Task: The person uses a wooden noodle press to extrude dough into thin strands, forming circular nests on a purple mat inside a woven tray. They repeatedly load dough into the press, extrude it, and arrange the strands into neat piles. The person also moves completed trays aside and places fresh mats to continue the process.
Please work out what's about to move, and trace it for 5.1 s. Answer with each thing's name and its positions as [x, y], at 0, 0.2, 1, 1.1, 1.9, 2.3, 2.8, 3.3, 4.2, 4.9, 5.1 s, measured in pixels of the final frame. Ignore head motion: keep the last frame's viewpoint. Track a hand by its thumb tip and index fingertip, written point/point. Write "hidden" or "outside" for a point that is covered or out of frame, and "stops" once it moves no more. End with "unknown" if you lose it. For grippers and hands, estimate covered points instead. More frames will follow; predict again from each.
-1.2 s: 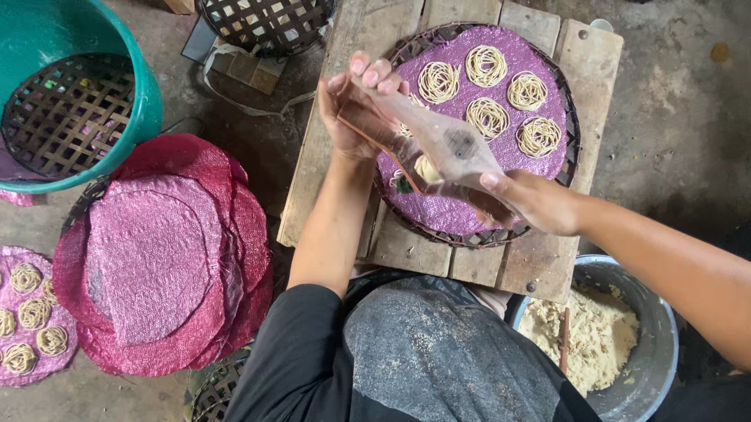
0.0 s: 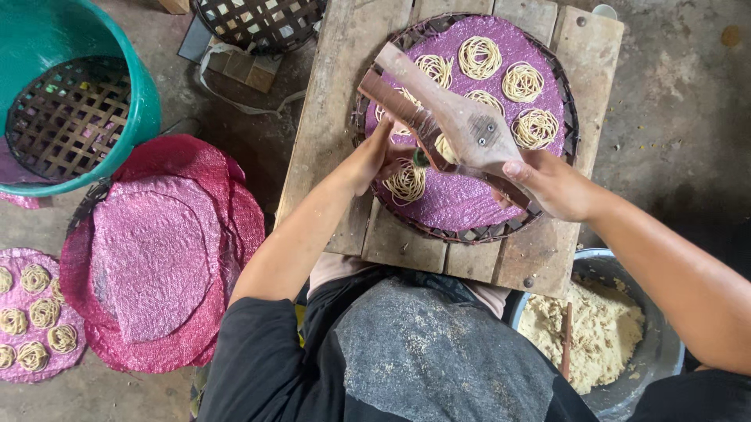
wooden noodle press: [460, 131] [471, 118] [479, 175] [494, 179] [504, 165] [522, 152] [546, 159] [544, 141] [542, 141] [672, 222] [655, 235]
large pink mat: [199, 217] [199, 217] [199, 217] [199, 217] [199, 217] [199, 217] [199, 217] [199, 217] [199, 217] [199, 217] [187, 241]
left hand: [396, 107]/[413, 117] [396, 125]/[401, 107] [384, 87]/[411, 107] [398, 89]/[425, 109] [428, 80]/[473, 95] [454, 158]/[453, 122] [463, 49]/[494, 78] [465, 39]/[496, 69] [497, 101]/[504, 119] [193, 167]/[155, 146] [213, 220]/[164, 221]
right hand: [511, 164]/[494, 182] [516, 156]/[496, 166] [528, 204]/[521, 243] [543, 202]/[537, 244] [550, 196]/[539, 221] [561, 193]/[537, 199] [587, 183]/[559, 217] [582, 166]/[574, 196] [587, 174]/[566, 183] [642, 272]/[613, 219] [630, 277]/[597, 226]

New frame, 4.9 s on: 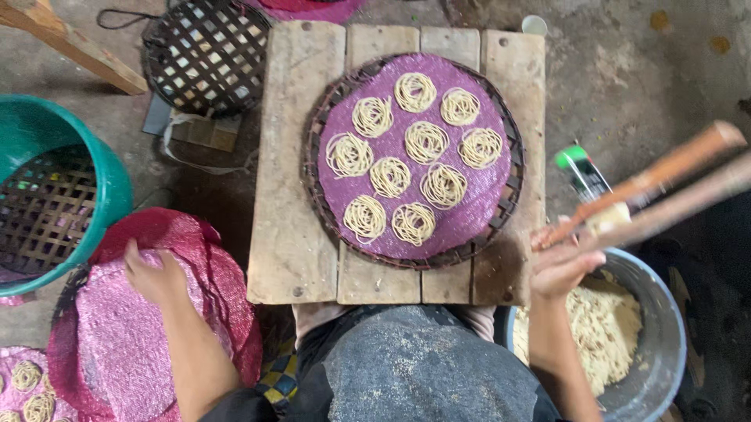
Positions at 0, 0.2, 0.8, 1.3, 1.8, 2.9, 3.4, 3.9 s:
wooden noodle press: [628, 209] [616, 224] [618, 218] [625, 217] [626, 218] [624, 228] [627, 229] [627, 221]
large pink mat: [170, 311] [156, 312] [149, 208] [423, 164] [429, 182] [414, 188] stops
small pink mat: [131, 334] [123, 344] [44, 231] [455, 94] [411, 29] [427, 88] stops
left hand: [159, 236]/[118, 222] [188, 283]/[139, 294] [215, 190]/[204, 169] [416, 209]/[448, 187] [376, 101]/[386, 60] [374, 118]/[376, 97] [436, 168]/[445, 120] [465, 168]/[464, 118]
right hand: [610, 263]/[576, 214] [601, 270]/[562, 223] [606, 259]/[565, 218] [607, 259]/[567, 217] [613, 261]/[568, 215] [600, 274]/[561, 235] [611, 271]/[569, 226] [610, 267]/[569, 219]

